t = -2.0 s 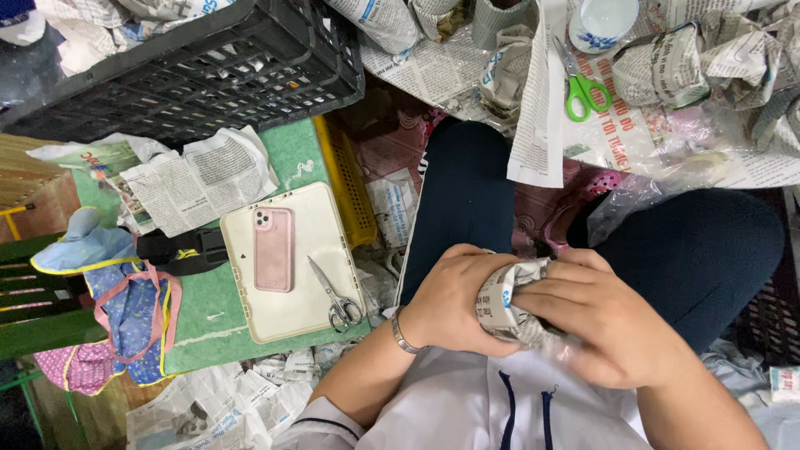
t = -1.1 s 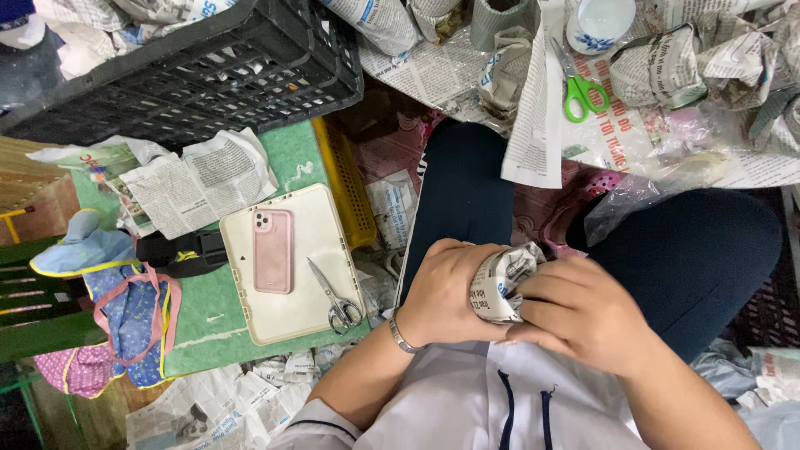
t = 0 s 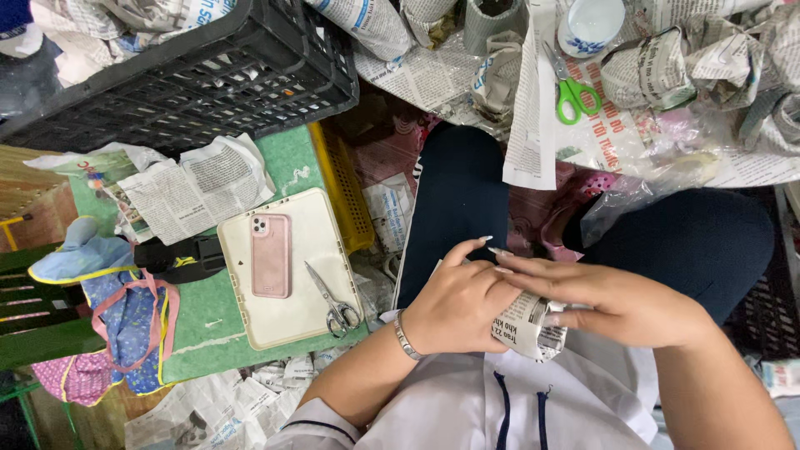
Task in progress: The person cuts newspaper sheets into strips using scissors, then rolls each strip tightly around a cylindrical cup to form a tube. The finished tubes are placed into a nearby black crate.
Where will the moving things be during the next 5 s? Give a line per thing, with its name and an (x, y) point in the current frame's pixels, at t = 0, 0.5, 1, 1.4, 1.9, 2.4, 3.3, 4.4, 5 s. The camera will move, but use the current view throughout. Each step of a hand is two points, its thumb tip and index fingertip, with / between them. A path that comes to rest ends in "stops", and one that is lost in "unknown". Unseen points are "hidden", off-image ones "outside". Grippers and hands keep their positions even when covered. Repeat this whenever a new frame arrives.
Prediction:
newspaper-wrapped cup: (525, 323) (516, 303) (498, 293) (445, 228) (533, 197) (456, 224) (505, 199) (480, 272) (489, 262)
left hand: (518, 333)/(517, 288) (523, 324)/(514, 261) (519, 323)/(501, 248) (488, 255)/(505, 230) (479, 264)/(464, 218) (490, 285)/(458, 214) (505, 281)/(502, 247) (475, 277)/(501, 234) (511, 304)/(467, 226)
right hand: (553, 319)/(506, 264) (545, 293)/(519, 230) (492, 331)/(506, 248) (486, 299)/(509, 187) (503, 263)/(548, 199) (472, 291)/(500, 222) (527, 238)/(509, 222) (501, 326)/(508, 235) (498, 338)/(513, 335)

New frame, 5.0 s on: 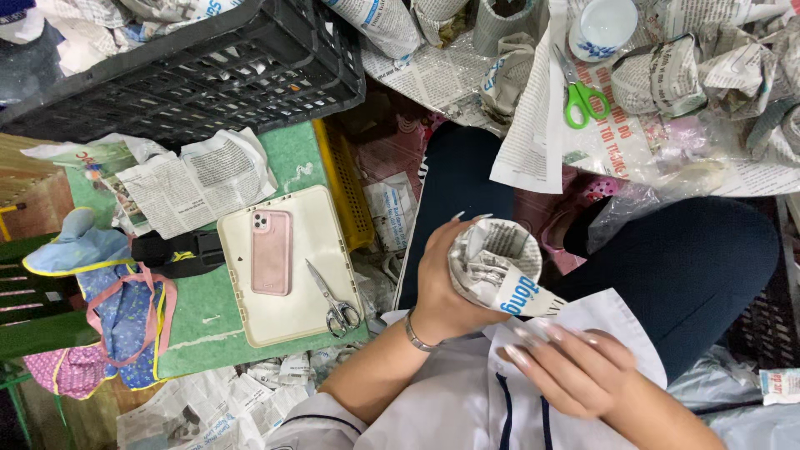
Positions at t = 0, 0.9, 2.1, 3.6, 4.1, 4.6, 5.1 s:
newspaper-wrapped cup: (495, 264) (518, 270) (490, 204) (475, 248) (463, 244) (472, 244) (475, 245)
left hand: (517, 306)/(475, 227) (536, 304)/(523, 232) (479, 238)/(515, 241) (492, 269)/(469, 217) (490, 267)/(465, 211) (487, 249)/(462, 210) (492, 266)/(466, 213)
right hand: (502, 340)/(519, 337) (508, 311)/(531, 286) (490, 281)/(493, 228) (476, 248)/(472, 222) (449, 295)/(468, 226) (468, 245)/(470, 224) (501, 234)/(479, 214)

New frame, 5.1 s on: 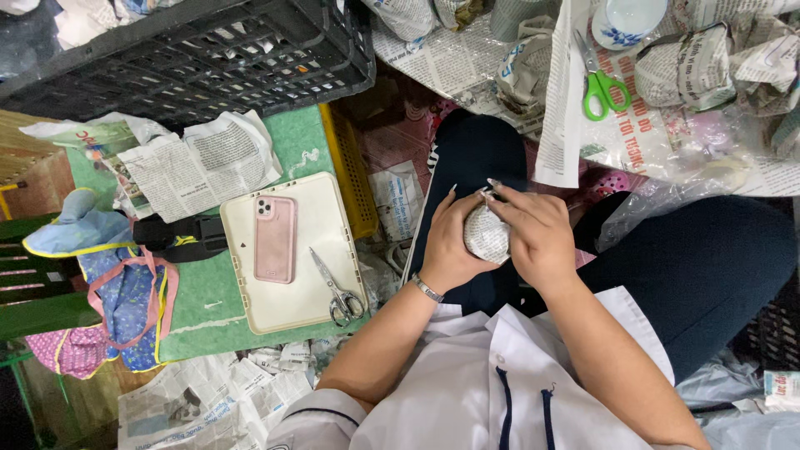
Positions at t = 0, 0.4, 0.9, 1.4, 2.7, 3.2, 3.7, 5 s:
newspaper-wrapped cup: (488, 234) (494, 234) (488, 239) (478, 229) (683, 223) (721, 152) (724, 139) (738, 141)
newspaper sheet with blue heading: (562, 110) (562, 110) (562, 110) (562, 110) (562, 110) (562, 110) (562, 110) (512, 121)
left hand: (504, 256)/(480, 201) (504, 259)/(492, 215) (503, 246)/(493, 212) (496, 243)/(459, 188) (681, 258)/(699, 190) (723, 174)/(743, 110) (693, 178)/(720, 107) (492, 220)/(483, 184)
right hand: (515, 223)/(494, 202) (525, 212)/(517, 184) (465, 251)/(466, 202) (482, 219)/(474, 195) (707, 193)/(657, 181) (702, 141)/(682, 136) (705, 152)/(719, 134) (537, 234)/(545, 179)

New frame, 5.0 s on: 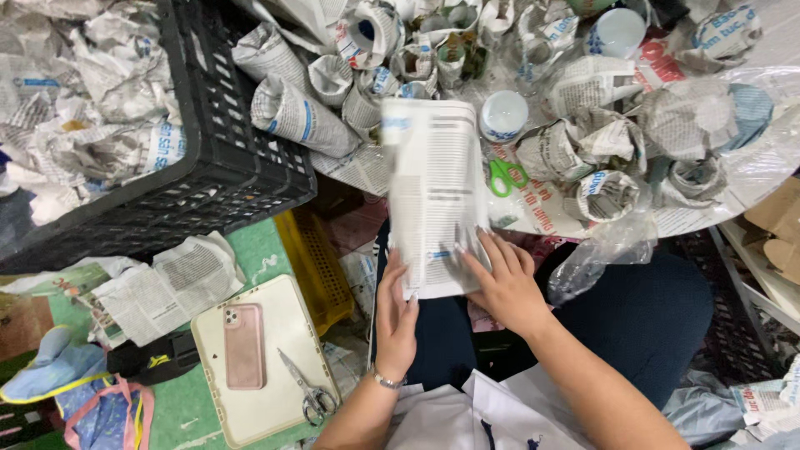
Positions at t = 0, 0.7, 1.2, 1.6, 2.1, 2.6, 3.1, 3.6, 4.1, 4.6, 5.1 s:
newspaper sheet with blue heading: (435, 200) (418, 294) (432, 276) (427, 275) (419, 269) (430, 268) (421, 274) (424, 259) (434, 261) (425, 256) (427, 256)
white cup with blue pattern: (502, 116) (502, 116) (510, 126) (514, 173) (424, 310) (424, 313) (412, 312) (412, 303) (412, 304) (411, 300) (418, 305)
left hand: (418, 298)/(407, 267) (456, 339)/(445, 292) (458, 326)/(440, 271) (461, 331)/(419, 263) (450, 341)/(420, 291) (445, 342)/(409, 282) (434, 340)/(399, 280) (436, 331)/(391, 275) (413, 342)/(384, 278) (419, 373)/(410, 361) (405, 377)/(395, 358)
right hand: (472, 298)/(463, 251) (497, 285)/(490, 253) (515, 148)/(517, 145) (514, 217)/(512, 212) (461, 340)/(447, 323) (499, 344)/(490, 342) (467, 383)/(468, 360) (448, 366)/(437, 350) (439, 337)/(421, 310) (441, 336)/(421, 303) (446, 333)/(427, 307)

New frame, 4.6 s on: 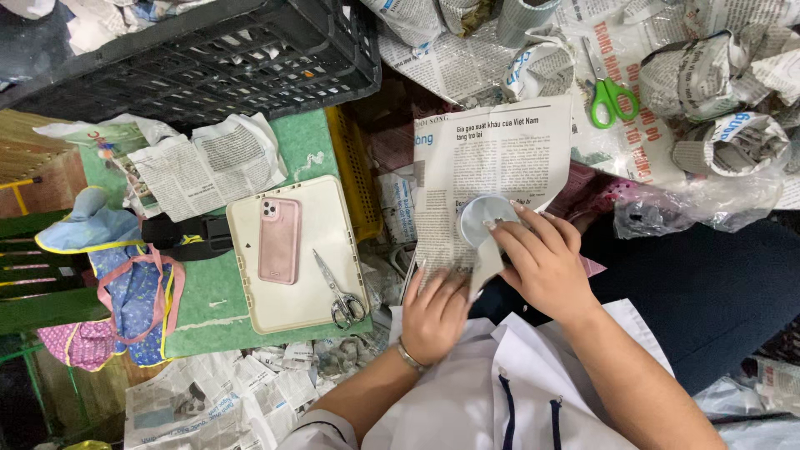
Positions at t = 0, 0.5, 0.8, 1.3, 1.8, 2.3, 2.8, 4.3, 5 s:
newspaper sheet with blue heading: (489, 188) (493, 189) (492, 192) (488, 196) (490, 195) (496, 196) (484, 197) (499, 193) (508, 191)
white cup with blue pattern: (486, 221) (493, 227) (485, 233) (492, 243) (488, 246) (489, 240) (486, 248) (483, 237) (492, 239)
left hand: (472, 298)/(466, 285) (460, 298)/(453, 278) (450, 295)/(457, 290) (478, 305)/(479, 255) (478, 282)/(461, 270) (474, 263)/(465, 258) (461, 290)/(446, 256) (436, 257)/(453, 242) (475, 253)/(472, 216)
right hand: (504, 267)/(495, 226) (511, 264)/(500, 232) (512, 281)/(496, 257) (508, 287)/(495, 264) (511, 282)/(501, 261) (495, 289)/(490, 273) (484, 288)/(475, 262) (469, 279)/(473, 262) (489, 286)/(482, 269)

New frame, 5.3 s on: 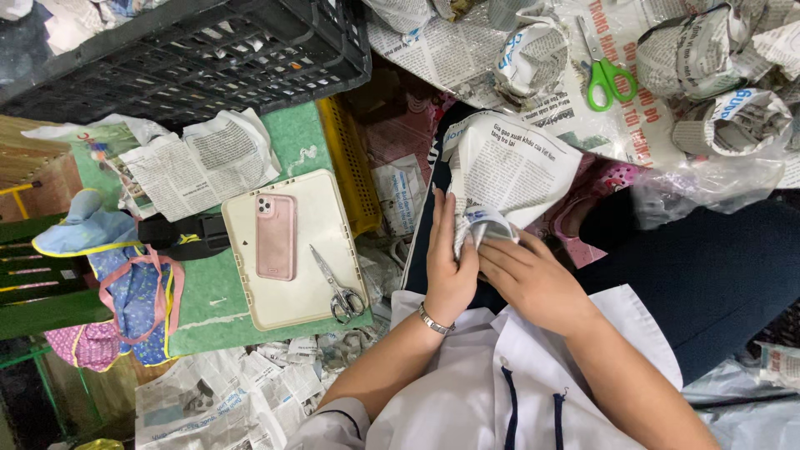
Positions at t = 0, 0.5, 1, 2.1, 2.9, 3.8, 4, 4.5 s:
newspaper sheet with blue heading: (509, 177) (511, 189) (520, 193) (544, 219) (517, 273) (517, 260) (514, 260) (508, 255)
white cup with blue pattern: (489, 228) (478, 228) (474, 227) (475, 240) hidden hidden hidden hidden
left hand: (466, 237)/(450, 194) (453, 241)/(439, 190) (452, 231)/(432, 186) (457, 235)/(453, 182) (469, 231)/(472, 183) (482, 260)/(476, 241) (470, 248)/(473, 238) (478, 247)/(474, 243)
right hand: (493, 283)/(482, 256) (547, 261)/(551, 263) (492, 261)/(500, 239) (523, 193)/(511, 167) (486, 263)/(473, 243) (511, 228)/(514, 197) (546, 232)/(532, 203) (516, 274)/(509, 254)

